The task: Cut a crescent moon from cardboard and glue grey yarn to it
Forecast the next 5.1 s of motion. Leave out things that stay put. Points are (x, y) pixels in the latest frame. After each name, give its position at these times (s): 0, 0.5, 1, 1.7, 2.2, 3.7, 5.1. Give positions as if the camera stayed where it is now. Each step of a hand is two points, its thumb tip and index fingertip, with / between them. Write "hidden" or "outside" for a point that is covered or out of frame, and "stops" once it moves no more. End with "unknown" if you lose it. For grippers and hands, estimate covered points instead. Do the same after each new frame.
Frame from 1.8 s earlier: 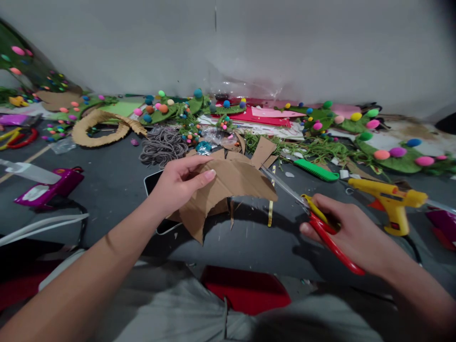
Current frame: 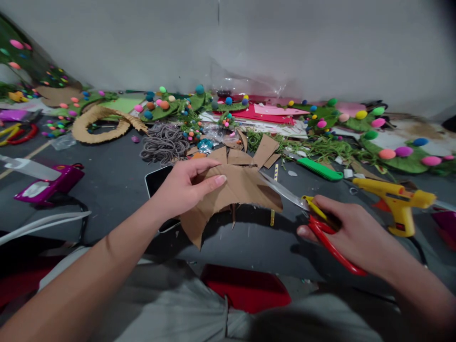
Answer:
cardboard crescent moon: (224, 189) (222, 191) (222, 190) (223, 195) (223, 196) (224, 204) (224, 207)
left hand: (227, 180)/(225, 171) (228, 181)/(225, 171) (227, 180)/(225, 172) (233, 185)/(230, 177) (232, 185)/(230, 177) (237, 195)/(235, 190) (240, 199)/(237, 178)

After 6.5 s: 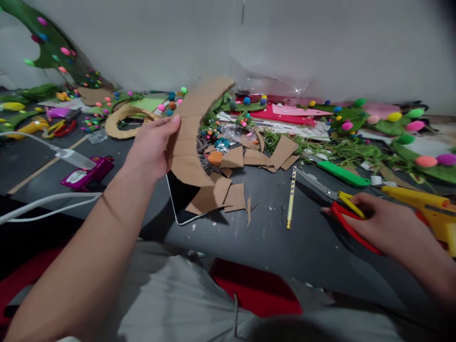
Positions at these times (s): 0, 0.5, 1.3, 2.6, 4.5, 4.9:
cardboard crescent moon: (187, 128) (166, 107) (171, 118) (196, 156) (211, 181) (213, 211)
red and yellow scissors: (338, 202) (337, 198) (334, 188) stops
tapered cardboard scrap: (210, 195) (210, 195) (255, 168) (265, 211) (262, 199) (291, 178)
left hand: (186, 118)/(189, 120) (159, 109)/(170, 113) (164, 112)/(176, 112) (207, 134)/(203, 132) (227, 158)/(220, 149) (235, 185)/(234, 179)

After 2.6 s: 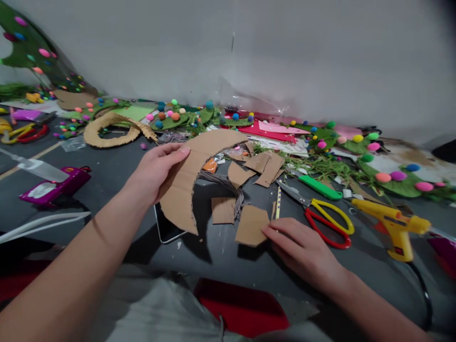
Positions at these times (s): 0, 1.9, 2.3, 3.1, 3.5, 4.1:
cardboard crescent moon: (185, 171) (199, 196) (200, 227) (253, 244) stops
tapered cardboard scrap: (252, 226) (249, 214) (276, 192) (283, 184) stops
fan-shaped cardboard scrap: (239, 174) (239, 174) (239, 174) (235, 167) (257, 168) (255, 166)
left hand: (197, 151)/(192, 148) (216, 174)/(210, 165) (223, 202)/(222, 195) (212, 180)/(219, 177) (201, 175)/(208, 175) (218, 182)/(229, 167)
right hand: (276, 239)/(262, 230) (261, 258)/(248, 240) (284, 220)/(278, 208) (247, 185)/(230, 174) (272, 176)/(261, 176) (237, 186)/(239, 190)

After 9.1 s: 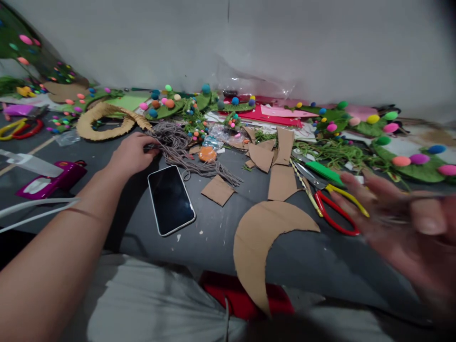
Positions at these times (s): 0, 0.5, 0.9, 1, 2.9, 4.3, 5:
grey yarn strand: hidden (345, 207) (293, 202) (293, 205) (349, 250) (298, 207) (305, 216)

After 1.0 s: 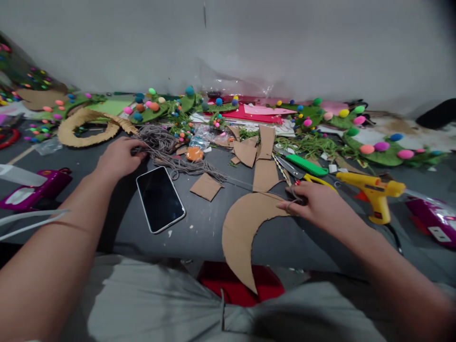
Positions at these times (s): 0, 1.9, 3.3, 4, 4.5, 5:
grey yarn strand: (274, 195) (312, 224) (274, 195) (278, 201) (277, 222) (266, 187)
right hand: (282, 198)/(298, 205) (327, 154)/(324, 157) (304, 168)/(293, 177) (276, 188)/(268, 212) (267, 220)/(270, 233) (284, 182)/(298, 192)

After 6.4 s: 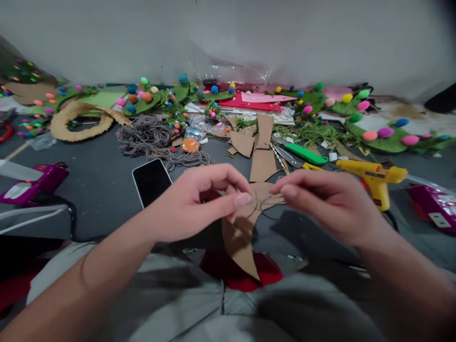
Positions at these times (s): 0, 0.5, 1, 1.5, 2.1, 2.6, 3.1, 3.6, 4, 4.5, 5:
cardboard crescent moon: (241, 220) (241, 220) (241, 220) (241, 220) (249, 217) (163, 212) (169, 249) (197, 246) (160, 198) (223, 233) (241, 241)
grey yarn strand: (265, 198) (282, 255) (267, 205) (256, 212) (280, 206) (268, 199) (253, 190) (259, 202) (274, 215) (269, 210) (272, 220)
left hand: (251, 202)/(252, 202) (249, 219)/(246, 226) (252, 210)/(249, 213) (260, 207)/(248, 209) (239, 262)/(258, 263) (158, 140)/(169, 144) (212, 204)/(213, 204) (222, 192)/(224, 196) (156, 130)/(161, 138) (238, 170)/(238, 177) (264, 185)/(260, 190)
right hand: (278, 193)/(268, 194) (300, 243)/(281, 213) (274, 206)/(276, 218) (250, 219)/(241, 219) (270, 192)/(266, 196) (304, 189)/(308, 194) (276, 202)/(275, 210) (232, 247)/(232, 256) (305, 324)/outside (276, 198)/(273, 205) (262, 193)/(265, 204)

